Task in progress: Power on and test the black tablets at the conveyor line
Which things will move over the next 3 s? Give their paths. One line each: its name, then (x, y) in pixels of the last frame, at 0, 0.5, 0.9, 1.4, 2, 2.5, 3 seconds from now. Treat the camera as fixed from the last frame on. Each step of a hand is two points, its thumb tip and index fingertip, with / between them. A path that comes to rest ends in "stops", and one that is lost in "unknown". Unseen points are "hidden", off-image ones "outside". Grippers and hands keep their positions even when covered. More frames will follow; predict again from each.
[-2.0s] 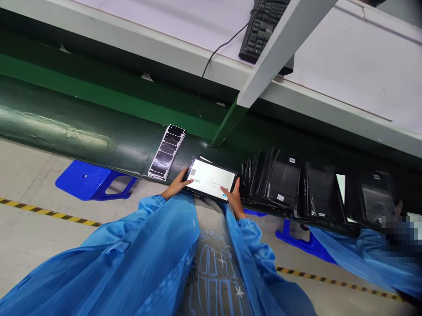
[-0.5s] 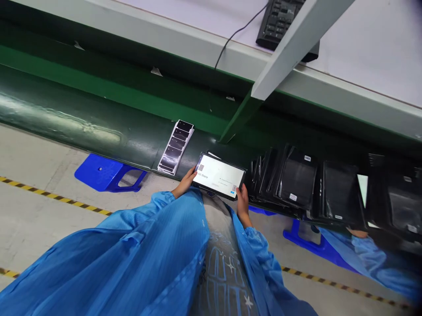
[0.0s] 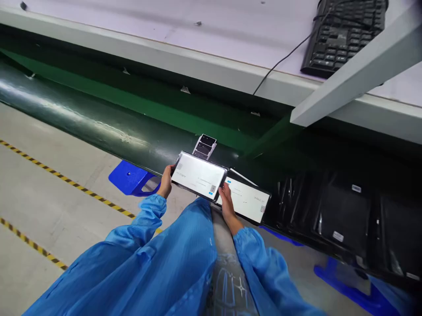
black tablet: (198, 176) (163, 157) stops
left hand: (169, 163)/(175, 167) (145, 144)/(147, 148) (213, 190)/(211, 180) (219, 198)/(215, 184) (224, 192)/(216, 178) (230, 181)/(221, 170) (217, 190)/(215, 185)
right hand: (218, 187)/(221, 182) (186, 156)/(185, 157) (262, 210)/(268, 209) (255, 216)/(263, 211) (260, 205)/(270, 201) (263, 198)/(269, 197) (267, 211)/(266, 210)

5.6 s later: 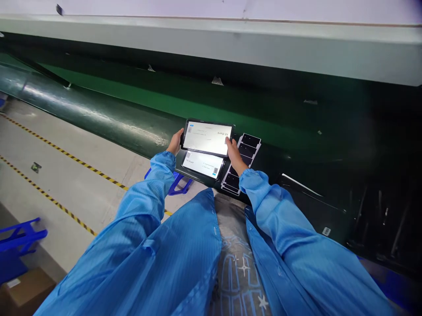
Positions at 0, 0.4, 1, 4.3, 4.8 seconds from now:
black tablet: (207, 139) (204, 159) (212, 168) stops
black tablet: (310, 211) (310, 211) (312, 217) (304, 218) (300, 216)
left hand: (183, 129)/(188, 135) (183, 146)/(185, 151) (279, 202)/(282, 192) (275, 199)/(280, 188) (282, 194)/(287, 188)

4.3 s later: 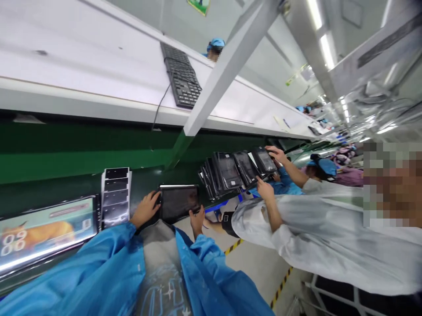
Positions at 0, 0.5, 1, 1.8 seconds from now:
left hand: (158, 204)/(159, 193) (163, 196)/(166, 189) (166, 196)/(165, 188) (166, 215)/(156, 205)
right hand: (190, 211)/(197, 205) (194, 210)/(199, 206) (197, 207)/(198, 200) (195, 202)/(196, 197)

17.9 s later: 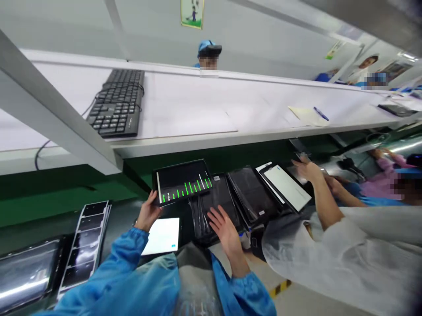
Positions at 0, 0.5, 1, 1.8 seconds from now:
black tablet: (183, 182) (185, 169) (187, 159) (187, 159)
right hand: (227, 216)/(219, 207) (238, 231)/(224, 223) unknown

